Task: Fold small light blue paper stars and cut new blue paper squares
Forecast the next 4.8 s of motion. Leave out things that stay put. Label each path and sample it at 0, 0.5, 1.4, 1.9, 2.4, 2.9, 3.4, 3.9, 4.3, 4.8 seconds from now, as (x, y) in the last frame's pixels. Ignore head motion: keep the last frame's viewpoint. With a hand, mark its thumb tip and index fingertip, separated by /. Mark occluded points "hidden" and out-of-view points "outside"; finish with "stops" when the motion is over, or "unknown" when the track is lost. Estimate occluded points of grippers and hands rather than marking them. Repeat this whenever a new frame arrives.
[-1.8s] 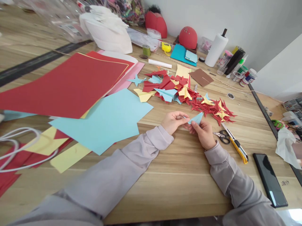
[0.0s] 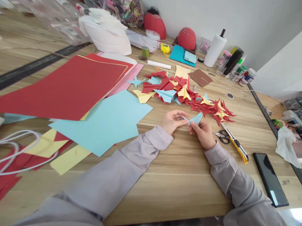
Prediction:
light blue paper star: (195, 119) (195, 119) (191, 115) (190, 119) (190, 119) (190, 120) (190, 119) (191, 118) (191, 117) (189, 116)
left hand: (191, 122)/(187, 116) (188, 115)/(188, 113) (189, 121)/(189, 113) (190, 119)/(189, 117) (192, 121)/(188, 112) (192, 123)/(190, 117) (187, 115)/(188, 111) (188, 116)/(184, 112) (183, 108)/(184, 108) (189, 116)/(185, 113)
right hand: (191, 122)/(191, 127) (191, 121)/(190, 126) (194, 120)/(195, 115) (193, 122)/(193, 122) (192, 121)/(192, 122) (191, 122)/(191, 126) (195, 119)/(193, 125) (196, 119)/(194, 122) (195, 119)/(195, 126) (191, 121)/(190, 127)

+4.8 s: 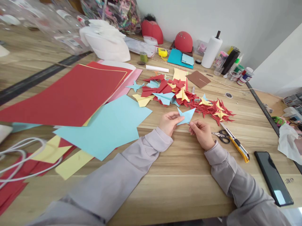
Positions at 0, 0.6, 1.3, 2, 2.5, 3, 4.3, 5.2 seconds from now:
light blue paper star: (187, 117) (185, 117) (184, 123) (183, 114) (184, 115) (189, 114) stops
black-handled scissors: (221, 136) (221, 136) (221, 136) (221, 136) (220, 136) (220, 136) (192, 137) (192, 137)
right hand: (189, 122)/(189, 128) (199, 116)/(196, 127) (188, 125)/(190, 130) (186, 127)/(186, 132) (211, 130)/(208, 127) (226, 139)/(220, 134) (191, 145)/(187, 145) (191, 143)/(188, 143)

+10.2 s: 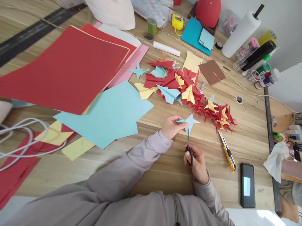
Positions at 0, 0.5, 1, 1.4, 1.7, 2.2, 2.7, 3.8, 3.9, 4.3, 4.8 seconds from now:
light blue paper star: (190, 121) (190, 121) (190, 121) (190, 121) (188, 120) (189, 119) (191, 122) (193, 127) stops
black-handled scissors: (188, 145) (188, 145) (188, 145) (189, 146) (188, 146) (206, 144) (210, 144) (216, 148) stops
left hand: (191, 125)/(185, 125) (191, 125)/(185, 124) (192, 125)/(185, 125) (191, 125)/(185, 125) (189, 123)/(184, 122) (190, 122)/(185, 121) (191, 125)/(186, 123) (193, 128)/(190, 119) (193, 128)/(190, 120) (193, 132)/(194, 126) (192, 127)/(190, 125)
right hand: (186, 152)/(183, 149) (186, 152)/(184, 149) (186, 152)/(184, 150) (186, 152)/(184, 150) (185, 153)/(183, 149) (204, 148)/(206, 143) (201, 142)/(201, 141) (193, 131)/(199, 116) (194, 130)/(198, 116) (192, 128)/(196, 120) (194, 128)/(200, 119)

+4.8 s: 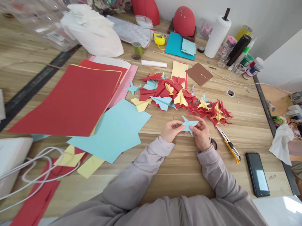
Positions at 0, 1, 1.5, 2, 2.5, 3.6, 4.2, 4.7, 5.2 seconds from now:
right hand: (190, 127)/(195, 117) (185, 130)/(184, 123) (192, 125)/(191, 119) (190, 126)/(188, 123) (188, 127)/(187, 125) (186, 129)/(186, 125) (186, 129)/(186, 125) (187, 128)/(185, 124) (185, 130)/(186, 125)

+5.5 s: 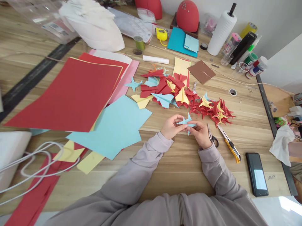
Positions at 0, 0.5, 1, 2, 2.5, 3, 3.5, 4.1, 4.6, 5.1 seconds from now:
left hand: (189, 125)/(184, 120) (189, 125)/(184, 121) (189, 125)/(186, 121) (187, 124)/(187, 120) (189, 127)/(188, 120) (189, 124)/(189, 119) (189, 125)/(185, 124) (190, 129)/(188, 124) (188, 128)/(187, 125) (188, 129)/(188, 127)

